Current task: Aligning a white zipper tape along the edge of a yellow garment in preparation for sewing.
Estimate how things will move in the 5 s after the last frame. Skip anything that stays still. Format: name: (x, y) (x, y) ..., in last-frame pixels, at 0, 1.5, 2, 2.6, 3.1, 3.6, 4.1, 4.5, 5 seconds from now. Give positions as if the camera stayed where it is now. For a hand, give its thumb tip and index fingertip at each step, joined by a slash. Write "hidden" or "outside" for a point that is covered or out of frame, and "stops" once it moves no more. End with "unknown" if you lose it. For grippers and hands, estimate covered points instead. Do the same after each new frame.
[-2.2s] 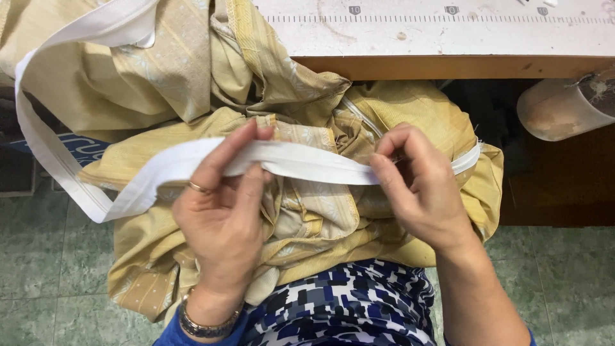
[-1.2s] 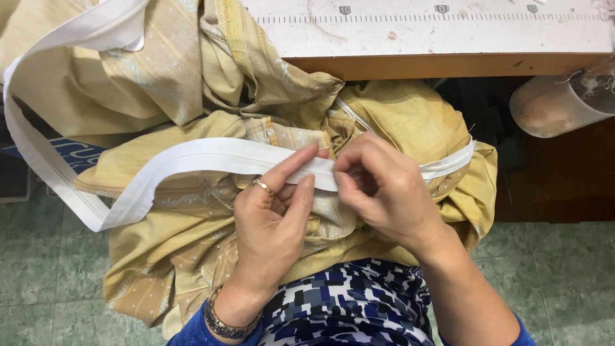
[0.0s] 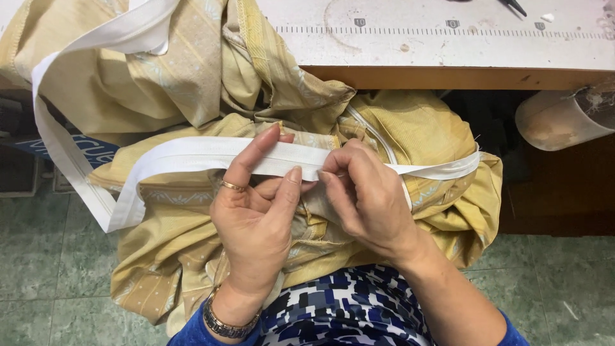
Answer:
white zipper tape: (192, 154) (198, 152) (199, 151) (200, 147) (211, 178) (206, 179) (208, 179) (205, 181) (209, 177)
left hand: (298, 174)/(273, 133) (307, 179)/(285, 148) (306, 179)/(281, 145) (295, 171)/(257, 133) (310, 176)/(301, 134) (308, 176)/(300, 134) (307, 175)/(300, 133) (306, 178)/(297, 134) (313, 176)/(281, 127)
right hand: (324, 173)/(330, 174) (326, 170)/(332, 173) (352, 165)/(357, 168) (369, 167)/(357, 170) (336, 170)/(341, 169) (331, 171)/(333, 174) (326, 173)/(330, 169) (328, 172)/(330, 174) (355, 167)/(350, 165)

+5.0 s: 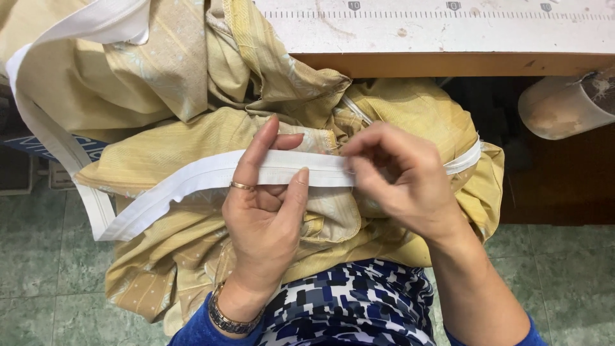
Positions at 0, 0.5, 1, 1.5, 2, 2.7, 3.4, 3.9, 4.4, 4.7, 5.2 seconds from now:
bunch of loose threads: hidden hidden (368, 154) hidden hidden (380, 146) hidden hidden hidden hidden hidden
left hand: (306, 172)/(271, 122) (308, 174)/(273, 121) (302, 170)/(296, 142) (300, 171)/(280, 134) (303, 173)/(276, 128) (298, 170)/(269, 125) (295, 171)/(268, 128) stops
right hand: (351, 162)/(345, 160) (331, 166)/(334, 173) (358, 161)/(361, 157) (373, 152)/(373, 146) (328, 176)/(333, 175) (394, 140)/(400, 138) (364, 150)/(366, 148) (338, 161)/(346, 166) (344, 156)/(347, 163) (317, 176)/(324, 174) (324, 168)/(330, 173)

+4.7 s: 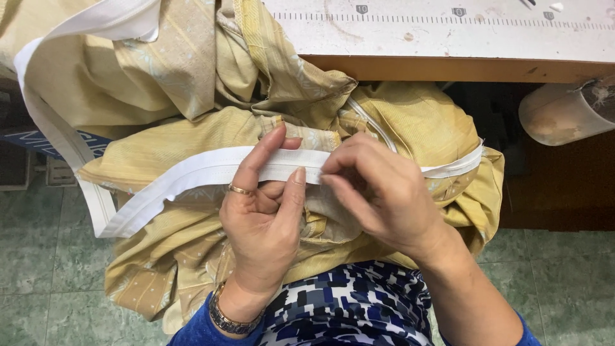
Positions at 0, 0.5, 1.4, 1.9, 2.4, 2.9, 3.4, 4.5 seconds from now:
white zipper tape: (197, 169) (196, 170) (200, 168) (200, 167) (200, 167) (171, 119) (187, 160) (188, 149)
left hand: (301, 175)/(276, 133) (301, 174)/(276, 132) (302, 172)/(276, 129) (300, 170)/(273, 128) (298, 170)/(273, 130) (249, 135)/(232, 112) (307, 157)/(276, 105) (294, 161)/(275, 118)
right hand: (323, 176)/(330, 174) (330, 168)/(336, 174) (324, 174)/(337, 168) (338, 180)/(343, 172) (321, 172)/(329, 173) (381, 139)/(387, 142) (340, 157)/(327, 156) (313, 155)/(324, 149)

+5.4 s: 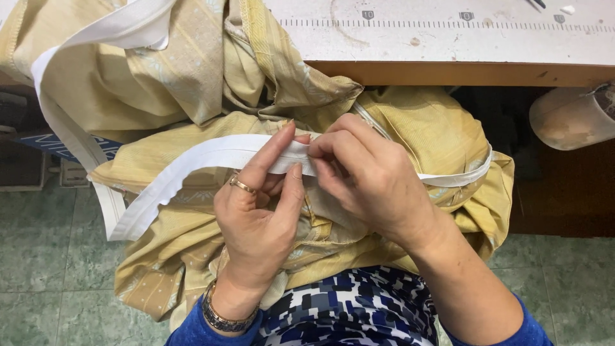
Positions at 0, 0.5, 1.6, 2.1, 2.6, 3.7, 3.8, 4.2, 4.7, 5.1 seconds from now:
white zipper tape: (197, 156) (200, 145) (204, 144) (205, 143) (209, 143) (213, 156) (213, 156) (212, 156) (212, 146) (216, 144)
bunch of loose threads: hidden (349, 164) hidden (376, 165) hidden (367, 163) (363, 164) (358, 166) (377, 159) (383, 145)
left hand: (301, 167)/(287, 129) (294, 165)/(269, 122) (302, 166)/(267, 118) (294, 160)/(254, 117) (293, 160)/(251, 116) (324, 164)/(317, 144) (325, 166)/(318, 145) (323, 166)/(316, 146) (311, 161)/(305, 142) (299, 155)/(295, 139)
right hand: (313, 152)/(319, 153) (355, 157)/(357, 158) (322, 172)/(328, 174) (402, 137)/(410, 145) (344, 177)/(350, 176) (345, 163)/(351, 164) (344, 162)/(349, 163) (344, 161)/(346, 166) (377, 148)/(382, 150) (389, 162)/(387, 160)

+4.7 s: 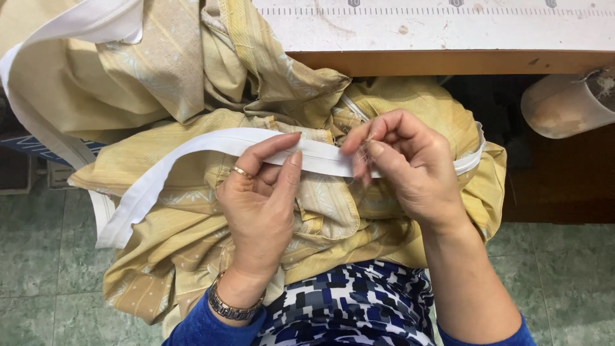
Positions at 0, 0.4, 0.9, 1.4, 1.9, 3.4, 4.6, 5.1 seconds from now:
white zipper tape: (194, 145) (198, 143) (172, 139) (182, 140) (174, 146) (164, 136) (155, 141) (165, 142)
bunch of loose threads: (367, 154) (373, 139) (411, 128) (348, 163) (345, 150) (371, 143) (375, 155) (332, 166)
left hand: (300, 158)/(293, 138) (286, 152)/(282, 135) (240, 143)/(237, 132) (270, 150)/(264, 139) (271, 159)/(257, 131) (255, 152)/(241, 128) (244, 152)/(225, 121) (259, 160)/(248, 125)
right hand: (367, 143)/(372, 145) (380, 156)/(378, 154) (417, 128)/(419, 131) (356, 148)/(348, 139) (350, 138)/(353, 146) (378, 149)/(382, 153) (376, 159)/(379, 164) (313, 175)/(320, 164)

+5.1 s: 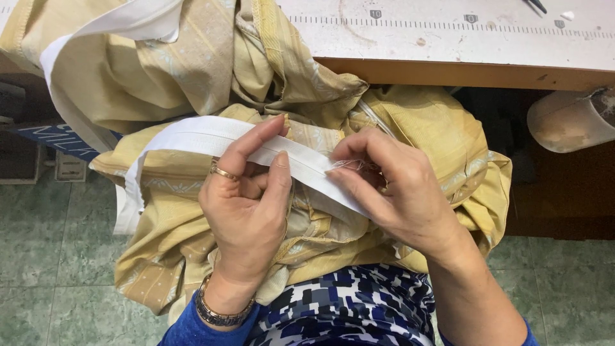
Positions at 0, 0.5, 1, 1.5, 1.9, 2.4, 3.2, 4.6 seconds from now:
white zipper tape: (197, 134) (194, 132) (199, 143) (197, 125) (206, 130) (208, 139) (215, 127) (217, 127)
bunch of loose threads: (350, 165) (403, 148) (316, 171) (372, 169) (347, 169) (321, 161) (362, 167) (371, 177)
left hand: (283, 156)/(274, 123) (264, 151)/(266, 119) (284, 162)/(293, 124) (293, 156)/(258, 108) (294, 161)/(285, 111) (298, 171)/(298, 117) (312, 162)/(306, 130) (313, 170)/(286, 121)
right hand: (331, 173)/(338, 163) (395, 150)/(400, 157) (307, 168)/(319, 173) (361, 176)/(366, 175) (334, 171)/(338, 168) (313, 160)/(321, 164) (351, 172)/(345, 165) (347, 180)/(353, 172)

